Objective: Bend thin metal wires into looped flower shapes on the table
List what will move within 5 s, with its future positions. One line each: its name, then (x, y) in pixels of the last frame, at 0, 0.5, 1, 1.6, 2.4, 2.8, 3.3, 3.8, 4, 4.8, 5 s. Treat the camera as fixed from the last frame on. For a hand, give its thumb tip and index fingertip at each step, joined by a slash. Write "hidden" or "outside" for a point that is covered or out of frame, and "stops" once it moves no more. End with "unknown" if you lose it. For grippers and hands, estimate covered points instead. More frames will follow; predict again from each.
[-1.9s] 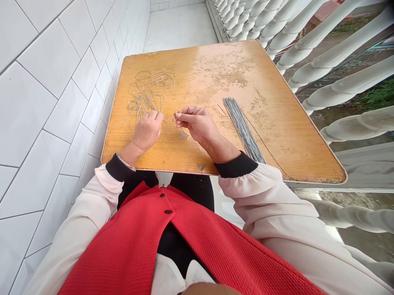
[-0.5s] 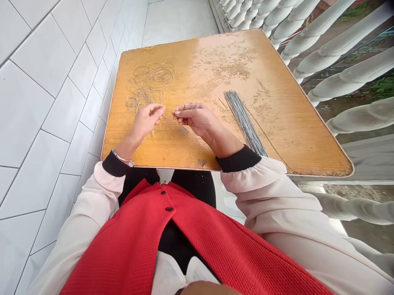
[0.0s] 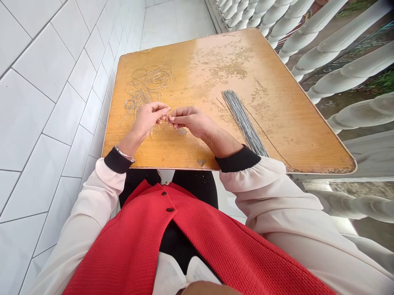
left hand: (171, 109)/(169, 113) (169, 108)/(167, 112) (161, 103)/(160, 106) (159, 104)/(158, 104) (171, 109)/(171, 113) (169, 110)/(167, 113) (167, 111)/(166, 115) (163, 107)/(162, 109) (159, 104)/(158, 106) (160, 104)/(158, 107) (161, 101)/(159, 106)
right hand: (163, 120)/(170, 122) (165, 118)/(170, 116) (166, 114)/(169, 116) (162, 115)/(166, 119) (164, 113)/(167, 122) (163, 121)/(163, 121) (164, 114)/(165, 122) (168, 108)/(167, 117) (162, 117)/(165, 121) (169, 106)/(171, 114) (170, 104)/(172, 113)

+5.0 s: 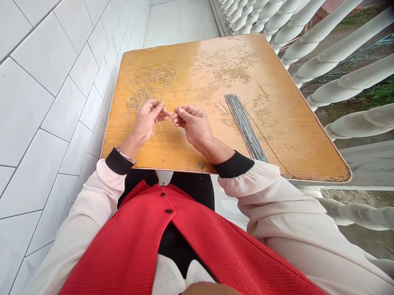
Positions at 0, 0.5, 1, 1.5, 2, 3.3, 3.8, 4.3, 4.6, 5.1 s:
left hand: (164, 100)/(162, 105) (171, 108)/(168, 113) (166, 102)/(162, 106) (168, 106)/(165, 110) (169, 112)/(167, 114) (171, 110)/(169, 114) (173, 112)/(171, 116) (172, 116)/(173, 114) (171, 117)/(170, 116) (171, 125)/(173, 122)
right hand: (174, 104)/(175, 113) (169, 110)/(173, 117) (170, 115)/(174, 115) (172, 110)/(176, 117) (169, 113)/(173, 119) (169, 115)/(173, 121) (165, 118)/(172, 121) (165, 120)/(172, 122) (167, 117)/(175, 118) (175, 103)/(177, 108)

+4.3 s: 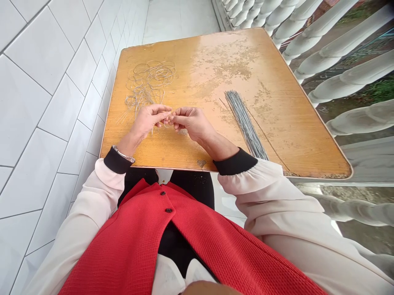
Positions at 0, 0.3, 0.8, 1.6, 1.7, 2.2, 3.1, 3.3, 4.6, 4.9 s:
left hand: (171, 114)/(172, 112) (170, 115)/(170, 113) (170, 123)/(172, 120) (170, 117)/(170, 116) (170, 114)/(169, 113) (169, 109)/(165, 110) (171, 110)/(167, 112) (170, 111)/(167, 114) (173, 108)/(171, 117) (172, 112)/(171, 119)
right hand: (164, 118)/(171, 120) (166, 115)/(174, 116) (175, 101)/(177, 106) (171, 108)/(173, 111) (170, 107)/(172, 111) (171, 106)/(172, 109) (173, 108)/(174, 110) (171, 108)/(174, 112) stops

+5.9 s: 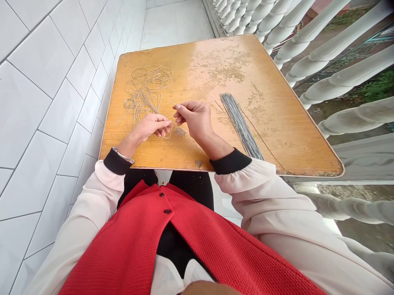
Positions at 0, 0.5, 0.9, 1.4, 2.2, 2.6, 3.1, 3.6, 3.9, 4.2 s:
thin metal wire: (171, 123) (172, 124) (171, 120) (166, 118) (166, 118) (167, 116) (167, 117) (165, 114) (167, 114) (170, 117)
left hand: (171, 122)/(170, 130) (172, 124)/(172, 129) (171, 117)/(168, 125) (164, 109)/(165, 115) (166, 113)/(167, 119) (166, 113)/(167, 117) (167, 114)/(167, 118) (162, 107)/(164, 111) (164, 109)/(164, 116) (170, 115)/(169, 123)
right hand: (172, 104)/(174, 111) (175, 108)/(176, 111) (171, 103)/(172, 111) (161, 119)/(167, 122) (162, 119)/(169, 121) (164, 118)/(170, 121) (164, 119)/(169, 121) (165, 109)/(168, 118) (165, 111)/(169, 119) (166, 111)/(171, 119)

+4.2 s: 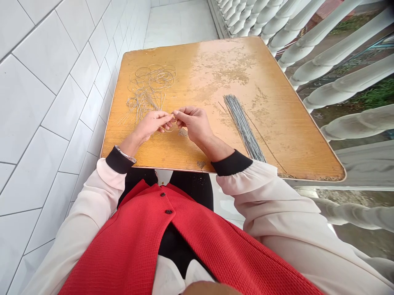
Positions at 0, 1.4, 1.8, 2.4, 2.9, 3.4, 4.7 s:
left hand: (173, 114)/(172, 123) (167, 108)/(167, 113) (167, 107)/(167, 113) (171, 115)/(171, 118) (166, 123)/(168, 124) (168, 125)/(169, 126) (166, 114)/(166, 117)
right hand: (169, 110)/(175, 119) (169, 112)/(173, 120) (170, 110)/(172, 119) (177, 103)/(178, 113) (178, 104)/(179, 109) (171, 114)/(177, 118) (173, 108)/(175, 113)

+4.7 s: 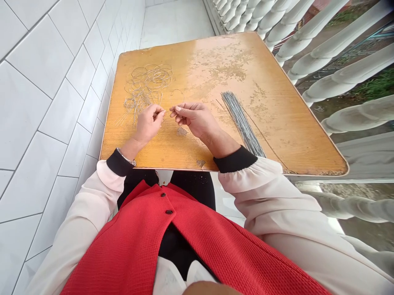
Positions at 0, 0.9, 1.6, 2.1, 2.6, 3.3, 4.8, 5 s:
thin metal wire: (168, 111) (164, 117) (170, 120) (170, 119) (170, 120) (171, 121) (167, 120) (166, 120)
left hand: (163, 113)/(163, 117) (160, 100)/(162, 111) (169, 111)/(168, 118) (168, 111)/(168, 119) (166, 114)/(169, 119) (168, 115)/(171, 121) (165, 112)/(164, 119) (165, 111)/(164, 119)
right hand: (170, 107)/(173, 113) (163, 114)/(168, 122) (164, 114)/(168, 119) (168, 111)/(169, 118) (167, 112)/(171, 116) (167, 109)/(173, 115) (165, 115)/(170, 118) (164, 114)/(170, 119)

